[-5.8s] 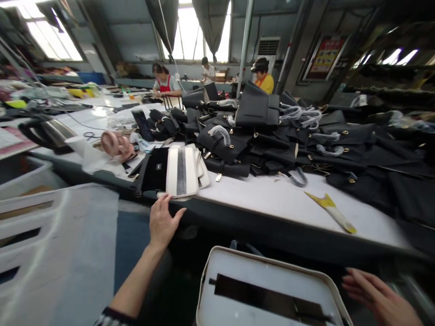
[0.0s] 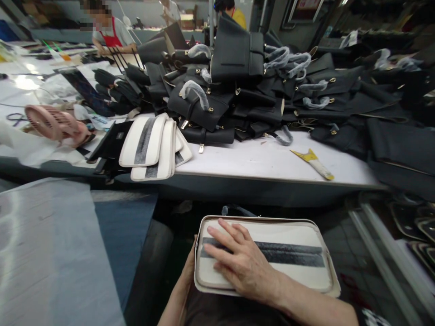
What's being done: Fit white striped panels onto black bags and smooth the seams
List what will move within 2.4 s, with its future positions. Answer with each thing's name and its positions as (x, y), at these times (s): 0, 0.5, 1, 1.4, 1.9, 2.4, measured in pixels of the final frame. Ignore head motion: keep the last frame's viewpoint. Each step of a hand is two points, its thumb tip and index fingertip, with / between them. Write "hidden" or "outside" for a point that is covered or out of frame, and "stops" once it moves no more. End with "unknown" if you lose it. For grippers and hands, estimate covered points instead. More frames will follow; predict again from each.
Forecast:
right hand: (218, 266)/(204, 249) (216, 269)/(202, 251) (217, 273)/(202, 256) stops

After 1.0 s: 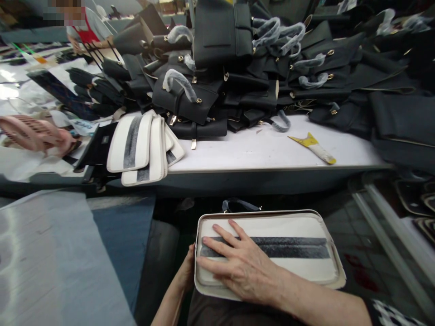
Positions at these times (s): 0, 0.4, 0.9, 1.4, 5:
black bag with cream trim: (269, 255) (268, 256) (271, 259) (272, 256) (266, 246)
left hand: (196, 246)/(213, 239) (195, 245)/(214, 241) (198, 244)/(208, 231) (200, 246)/(207, 234) (316, 265)/(326, 242)

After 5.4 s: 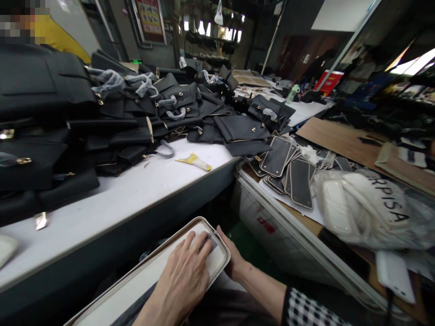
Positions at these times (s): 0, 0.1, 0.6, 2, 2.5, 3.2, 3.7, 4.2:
white panel with dark stripe: (151, 292) (150, 292) (149, 293) (142, 303) (155, 283) (158, 278) (162, 276) (160, 281)
black bag with cream trim: (153, 290) (154, 290) (153, 291) (144, 300) (156, 280) (159, 274) (163, 272) (161, 277)
left hand: (203, 264)/(214, 245) (203, 265)/(214, 245) (208, 258)/(213, 246) (208, 266)/(215, 235) (207, 263)/(213, 232) (209, 262)/(212, 234) stops
right hand: (218, 226)/(202, 236) (224, 231)/(207, 232) (220, 245)/(214, 237) (218, 244)/(211, 241) (219, 247)/(211, 238) (218, 245)/(210, 238) (215, 243)/(211, 244) (210, 233)/(215, 227)

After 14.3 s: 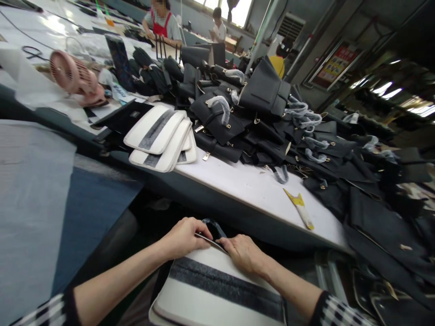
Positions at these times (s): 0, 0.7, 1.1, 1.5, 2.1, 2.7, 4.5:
white panel with dark stripe: (223, 288) (215, 284) (213, 284) (218, 285) (233, 290) (231, 283) (243, 290)
black bag with cream trim: (220, 293) (213, 289) (210, 288) (216, 293) (232, 301) (231, 292) (242, 295)
left hand: (208, 244)/(211, 241) (196, 239)/(200, 235) (190, 238)/(196, 237) (196, 241)/(196, 240) (205, 242)/(203, 239) (207, 239)/(201, 239) unknown
right hand: (223, 241)/(220, 250) (206, 236)/(199, 236) (199, 236)/(191, 240) (195, 237)/(192, 240) (222, 247)/(212, 235) (252, 255)/(241, 245) outside

